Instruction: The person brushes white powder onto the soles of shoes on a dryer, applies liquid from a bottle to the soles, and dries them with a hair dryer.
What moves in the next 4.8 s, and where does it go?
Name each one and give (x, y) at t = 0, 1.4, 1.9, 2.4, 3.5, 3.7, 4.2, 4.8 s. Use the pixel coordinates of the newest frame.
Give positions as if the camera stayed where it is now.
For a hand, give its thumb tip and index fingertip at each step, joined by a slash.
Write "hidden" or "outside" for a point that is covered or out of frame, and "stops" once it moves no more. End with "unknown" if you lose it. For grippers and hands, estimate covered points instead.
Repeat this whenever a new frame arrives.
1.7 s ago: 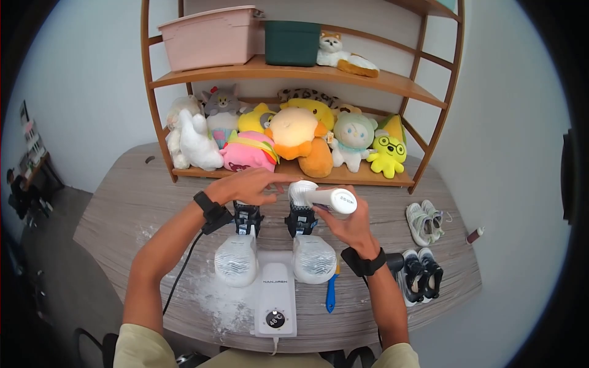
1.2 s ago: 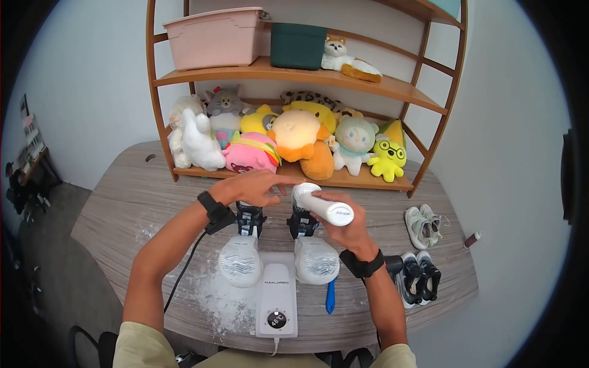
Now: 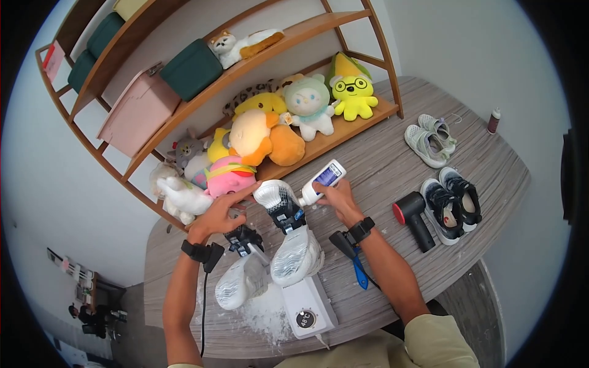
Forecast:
white bottle with blue label: (323, 181) (322, 187) (321, 183) (321, 177) (324, 186) (326, 192) (307, 155) (327, 194)
right hand: (314, 184)/(316, 183) (314, 191)/(318, 190) (312, 188)/(317, 186) (311, 181)/(314, 182) (315, 188)/(317, 187) (317, 194)/(319, 193) (296, 162)/(301, 156) (317, 197)/(321, 194)

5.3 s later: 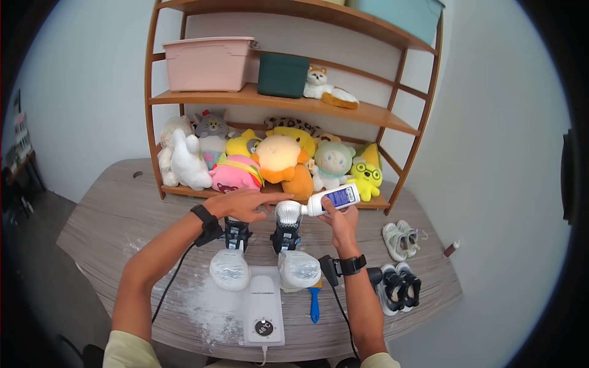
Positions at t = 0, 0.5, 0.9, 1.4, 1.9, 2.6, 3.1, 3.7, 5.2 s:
white bottle with blue label: (333, 200) (310, 208) (274, 179) (195, 186) (205, 199) (237, 237) (230, 231) (225, 235) (191, 199)
left hand: (260, 215)/(289, 197) (256, 210)/(275, 194) (272, 211)/(267, 176) (206, 202)/(203, 175) (215, 215)/(212, 195) (231, 239)/(244, 227) (228, 234)/(236, 222) (226, 242)/(230, 225) (198, 203)/(198, 198)
right hand: (323, 199)/(328, 197) (296, 219)/(309, 202) (267, 180)/(273, 181) (277, 195)/(275, 195) (262, 202)/(254, 194) (262, 207)/(240, 192) (262, 207)/(240, 191) (257, 210)/(240, 192) (256, 209)/(242, 194)

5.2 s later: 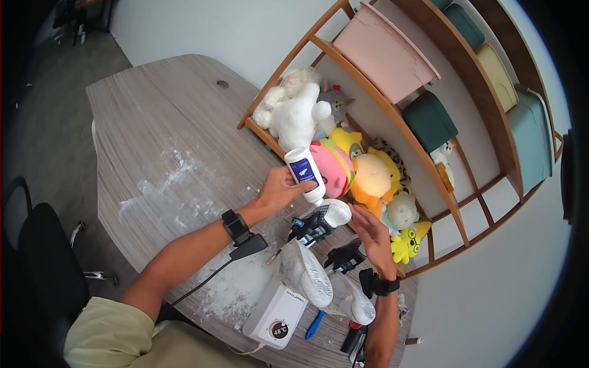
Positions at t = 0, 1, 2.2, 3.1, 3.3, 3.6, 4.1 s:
white bottle with blue label: (306, 174) (283, 190) (285, 187) (280, 196) (285, 188) (295, 180) (294, 184)
left hand: (314, 185)/(311, 176) (290, 194)/(288, 192) (294, 191)/(291, 189) (288, 199)/(285, 195) (294, 193)/(291, 190) (303, 189)/(301, 184) (305, 194)/(300, 185)

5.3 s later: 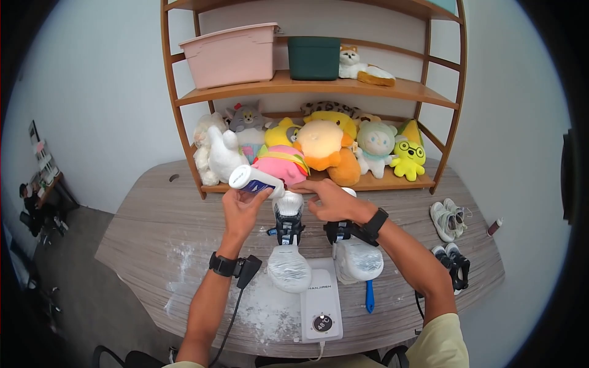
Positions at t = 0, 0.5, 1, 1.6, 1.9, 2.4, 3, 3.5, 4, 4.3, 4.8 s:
white bottle with blue label: (256, 181) (263, 201) (284, 225) (294, 231) (297, 233) (298, 232) (280, 226) (241, 183) (240, 207) (240, 208) (247, 215)
left hand: (268, 191)/(256, 176) (275, 208)/(270, 194) (283, 230)/(288, 211) (289, 232)/(301, 219) (287, 234)/(303, 222) (288, 232)/(303, 220) (281, 232)/(284, 211) (253, 187)/(247, 180) (246, 205)/(245, 205) (250, 209)/(246, 206) (259, 216)/(255, 213)

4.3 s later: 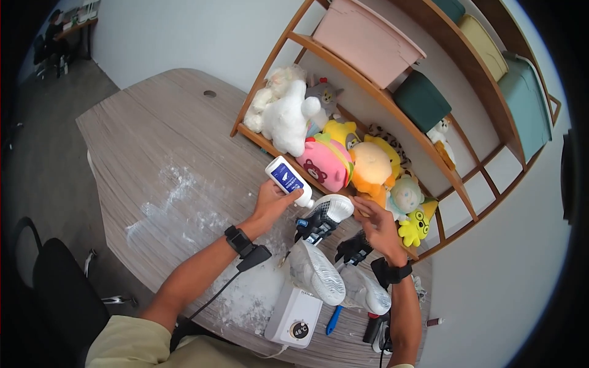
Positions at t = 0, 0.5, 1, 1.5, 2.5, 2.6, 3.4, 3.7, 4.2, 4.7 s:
white bottle with blue label: (289, 181) (285, 189) (278, 200) (280, 197) (279, 194) (276, 196) (277, 200) (279, 202) (284, 187) (289, 180)
left hand: (302, 190)/(295, 182) (298, 200)/(292, 193) (290, 208)/(285, 201) (293, 204)/(288, 200) (292, 201)/(287, 196) (290, 203)/(285, 198) (289, 208)/(286, 203) (289, 211)/(286, 206) (297, 196)/(293, 192) (304, 194)/(300, 186)
right hand: (366, 222)/(356, 198) (364, 220)/(356, 199) (364, 220)/(356, 198) (363, 219)/(356, 198) (347, 222)/(353, 197) (346, 223)/(352, 197) unknown

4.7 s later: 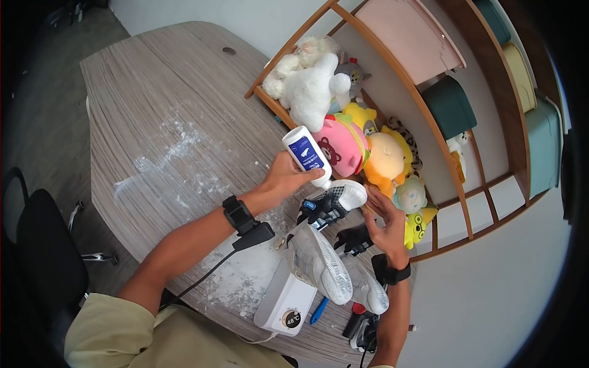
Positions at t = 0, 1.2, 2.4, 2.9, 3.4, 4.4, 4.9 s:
white bottle with blue label: (307, 156) (312, 155) (362, 208) (361, 234) (366, 238) (366, 241) (358, 235)
left hand: (322, 174)/(318, 165) (330, 172)/(325, 162) (362, 212)/(382, 198) (357, 231)/(376, 229) (363, 232)/(377, 232) (364, 237)/(378, 235) (356, 230)/(372, 229)
right hand: (366, 213)/(371, 189) (367, 214)/(372, 190) (379, 224)/(379, 198) (377, 225)/(378, 198) (378, 223)/(377, 197) (382, 224)/(379, 198) (378, 221)/(375, 196)

